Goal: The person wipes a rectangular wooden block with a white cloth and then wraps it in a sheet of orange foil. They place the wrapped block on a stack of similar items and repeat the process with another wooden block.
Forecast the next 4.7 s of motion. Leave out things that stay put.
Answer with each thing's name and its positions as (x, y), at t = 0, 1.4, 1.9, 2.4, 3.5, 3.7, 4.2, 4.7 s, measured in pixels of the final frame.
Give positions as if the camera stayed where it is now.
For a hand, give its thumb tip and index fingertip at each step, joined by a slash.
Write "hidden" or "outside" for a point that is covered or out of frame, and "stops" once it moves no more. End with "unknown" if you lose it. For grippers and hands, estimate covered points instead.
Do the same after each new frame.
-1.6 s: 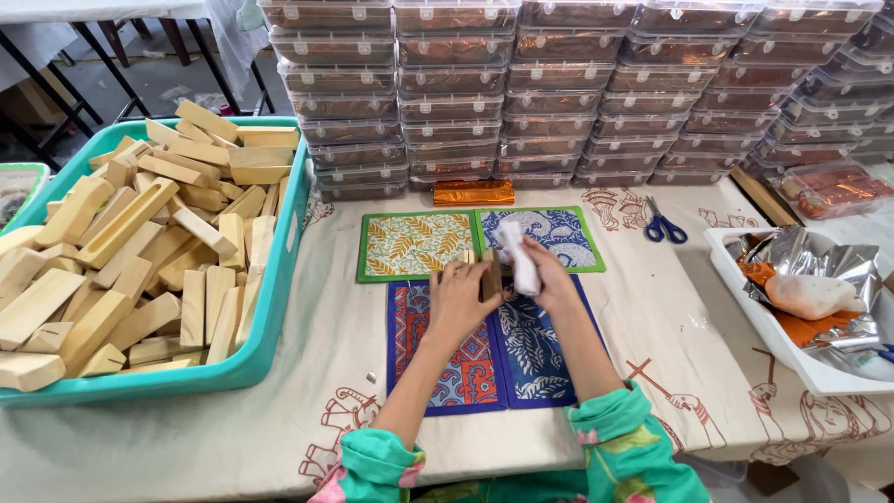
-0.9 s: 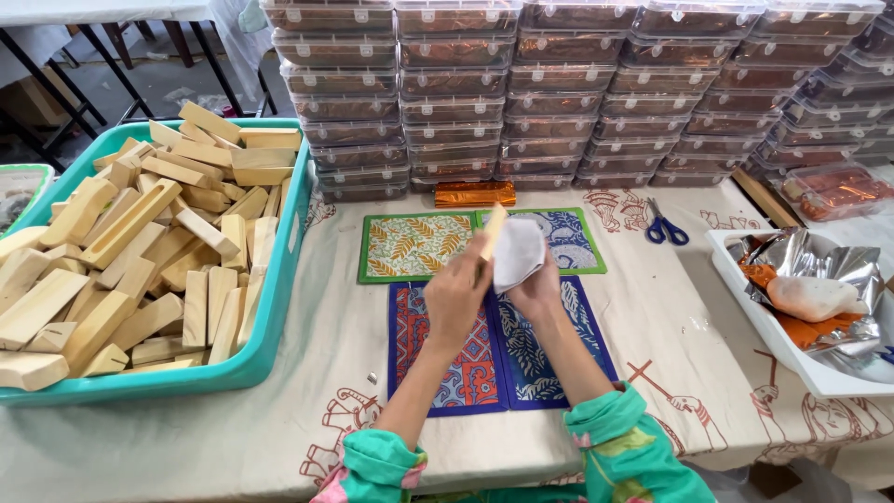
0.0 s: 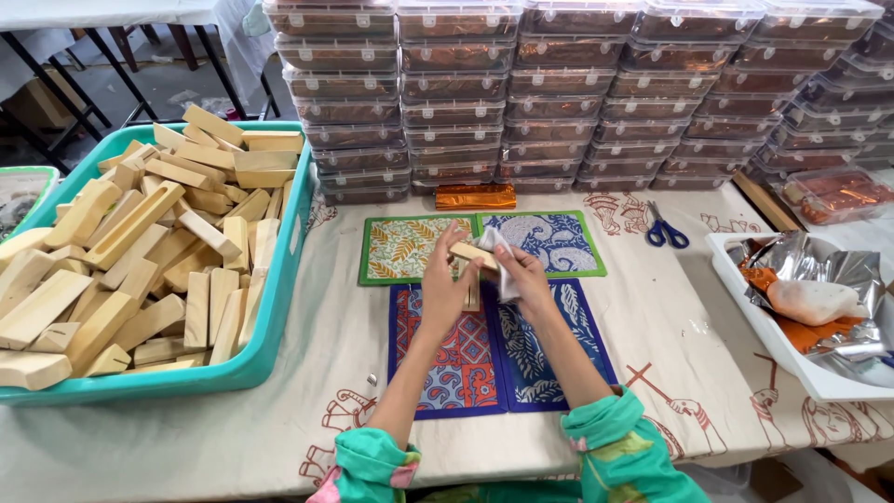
white cloth: (500, 261) (520, 248) (512, 238) (516, 249) (500, 256) (521, 242) (520, 238) (513, 244)
rectangular wooden block: (475, 256) (498, 260) (509, 257) (484, 248) (477, 253) (503, 263) (515, 268) (506, 266)
left hand: (484, 264)/(446, 218) (475, 260)/(477, 244) (516, 296)/(478, 236) (476, 264)/(448, 226) (486, 269)/(450, 221) (492, 271)/(483, 240) (512, 301)/(504, 279) (505, 297)/(500, 272)
right hand: (498, 249)/(488, 248) (527, 240)/(518, 234) (526, 235)/(507, 232) (517, 240)/(510, 239) (499, 246)/(488, 250) (532, 239)/(523, 242) (541, 235)/(511, 237) (522, 240)/(500, 244)

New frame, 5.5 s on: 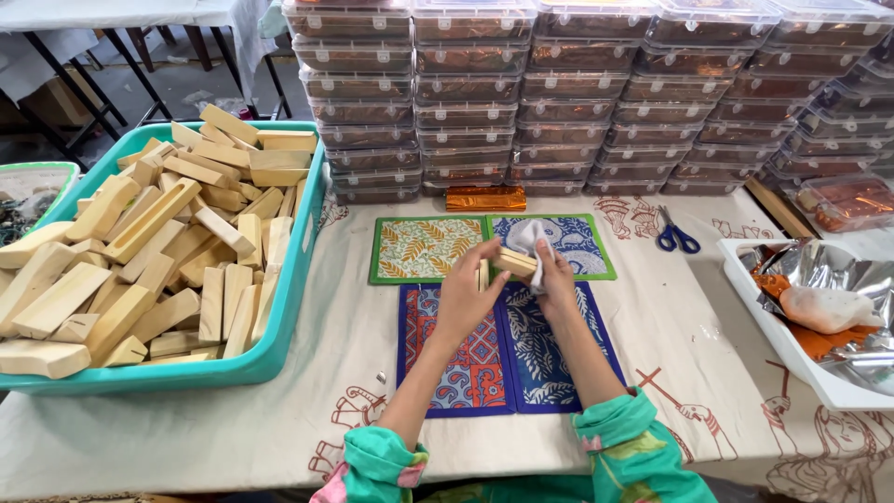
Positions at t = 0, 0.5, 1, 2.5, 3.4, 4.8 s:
white cloth: (529, 245) (521, 240) (506, 264) (500, 268) (502, 259) (524, 254)
rectangular wooden block: (513, 261) (524, 268) (493, 252) (499, 254) (506, 266) (515, 263)
left hand: (508, 274)/(494, 235) (528, 308)/(510, 247) (511, 295)/(468, 227) (517, 306)/(477, 227) (514, 309)/(486, 238) (508, 277)/(493, 290)
right hand: (542, 242)/(532, 245) (537, 241)/(513, 250) (502, 253)/(490, 247) (511, 243)/(493, 261) (514, 248)/(511, 238) (536, 238)/(520, 239)

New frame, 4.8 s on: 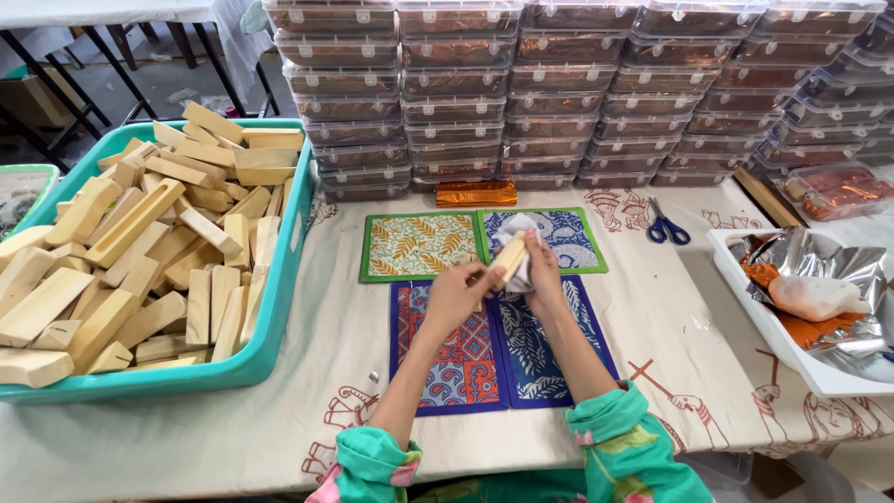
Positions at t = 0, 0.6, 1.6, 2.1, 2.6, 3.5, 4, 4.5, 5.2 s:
white cloth: (518, 249) (509, 248) (497, 247) (527, 257) (505, 230) (486, 241) (517, 250) (524, 232) (517, 227)
rectangular wooden block: hidden (469, 276) (504, 251) (511, 249) (515, 254) (497, 275) (501, 252) (524, 264) (526, 264)
left hand: (502, 272)/(487, 286) (499, 290)/(454, 248) (517, 294)/(492, 237) (493, 262)/(489, 233) (520, 296)/(494, 240) (513, 313)/(487, 233) (489, 261)/(472, 232) (518, 289)/(505, 284) (531, 300)/(506, 240)
right hand: (530, 232)/(514, 234) (504, 246)/(507, 229) (516, 240)/(508, 234) (541, 231)/(525, 243) (535, 234)/(515, 232) (502, 246)/(490, 240) (531, 234)/(516, 245) (552, 229)/(534, 230) (542, 230)/(524, 235)

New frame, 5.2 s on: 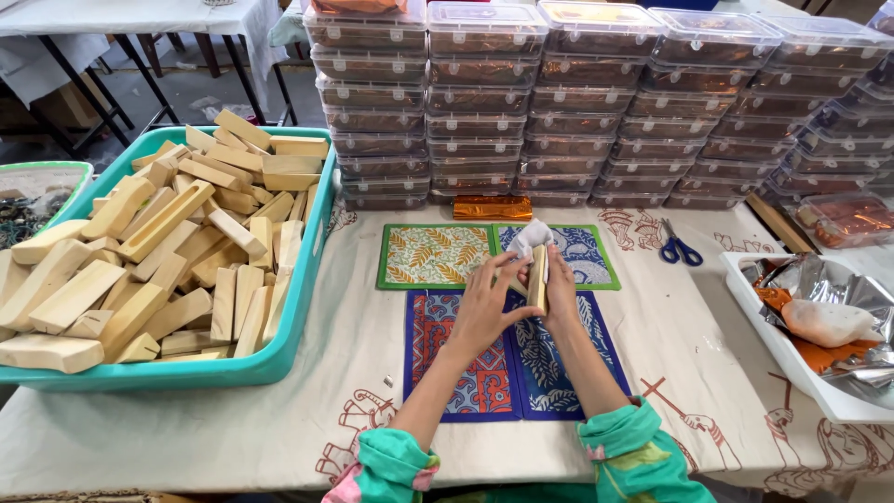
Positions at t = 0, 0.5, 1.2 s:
white cloth: (529, 242) (509, 272) (511, 221)
rectangular wooden block: (538, 278) (504, 250) (482, 295)
left hand: (542, 314)/(520, 253) (512, 286)/(458, 231) (485, 268)/(464, 264)
right hand: (554, 246)/(536, 250) (520, 255)/(508, 253) (524, 219)/(515, 212)

